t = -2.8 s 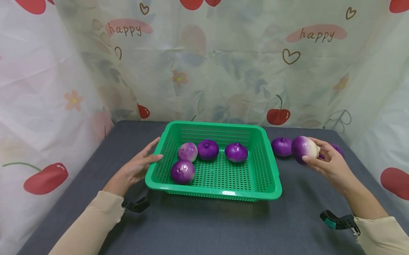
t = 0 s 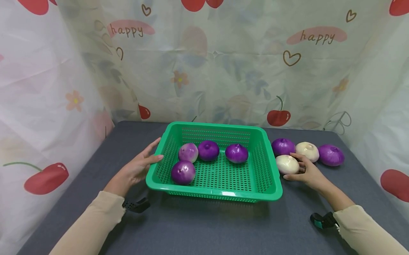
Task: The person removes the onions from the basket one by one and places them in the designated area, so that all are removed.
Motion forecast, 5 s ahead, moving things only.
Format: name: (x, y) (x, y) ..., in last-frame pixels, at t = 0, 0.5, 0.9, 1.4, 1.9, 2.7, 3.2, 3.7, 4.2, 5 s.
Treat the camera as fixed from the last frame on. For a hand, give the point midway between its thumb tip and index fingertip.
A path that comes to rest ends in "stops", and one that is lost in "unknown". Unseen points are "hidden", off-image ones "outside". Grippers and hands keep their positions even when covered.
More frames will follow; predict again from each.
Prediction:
right hand: (284, 163) (284, 162) (290, 159) (290, 128) (261, 109) (234, 131) (233, 135) (231, 140) (229, 149) (228, 152)

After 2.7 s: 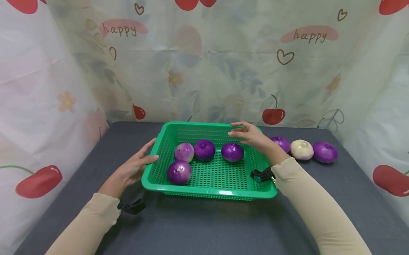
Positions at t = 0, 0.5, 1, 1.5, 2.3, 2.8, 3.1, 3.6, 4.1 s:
purple onion with pointed tip: (233, 152) (233, 152) (233, 152) (228, 151) (225, 153) (224, 139) (234, 127) (274, 121) (311, 143)
right hand: (230, 130) (229, 134) (227, 139) (225, 148) (224, 151) (224, 137) (236, 126) (276, 122) (311, 141)

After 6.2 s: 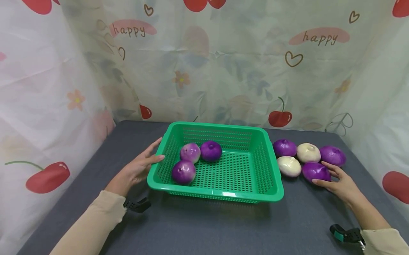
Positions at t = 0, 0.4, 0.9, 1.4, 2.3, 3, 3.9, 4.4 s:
dark purple onion: (211, 151) (211, 151) (211, 151) (211, 151) (211, 151) (211, 151) (211, 153) (218, 134)
right hand: (313, 169) (313, 168) (314, 168) (317, 153) (245, 117) (210, 137) (208, 152) (216, 134)

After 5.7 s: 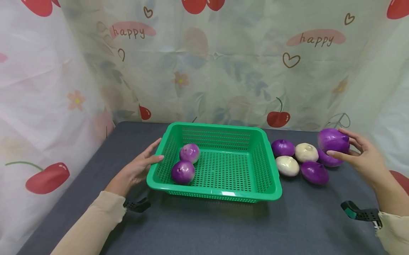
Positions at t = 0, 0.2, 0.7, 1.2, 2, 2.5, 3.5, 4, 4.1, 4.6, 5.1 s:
dark purple onion: (334, 142) (342, 153) (345, 173) (341, 176) stops
right hand: (327, 137) (337, 147) (340, 166) (336, 169) (337, 167) (340, 151) (225, 108) (196, 126) (192, 134) (190, 146) (190, 151)

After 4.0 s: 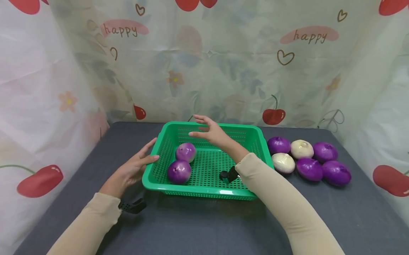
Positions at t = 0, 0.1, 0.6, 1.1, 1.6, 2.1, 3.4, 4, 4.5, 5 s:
pale lilac and white onion: (185, 152) (185, 152) (185, 152) (185, 152) (191, 133) (216, 109) (306, 161) (292, 185) (288, 187) (287, 187)
right hand: (192, 125) (188, 133) (186, 145) (186, 150) (190, 131) (216, 103) (298, 159) (286, 182) (281, 184) (280, 184)

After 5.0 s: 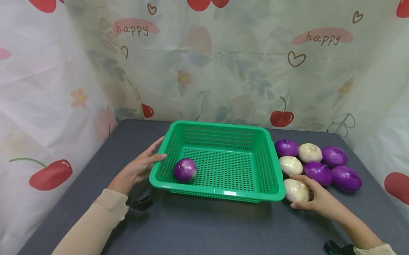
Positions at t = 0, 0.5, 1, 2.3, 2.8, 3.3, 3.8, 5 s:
purple onion with pale patch: (185, 170) (185, 170) (185, 170) (185, 170) (185, 170) (185, 170) (187, 167) (256, 110)
right hand: (287, 188) (287, 188) (291, 184) (221, 107) (184, 142) (183, 163) (184, 165) (252, 109)

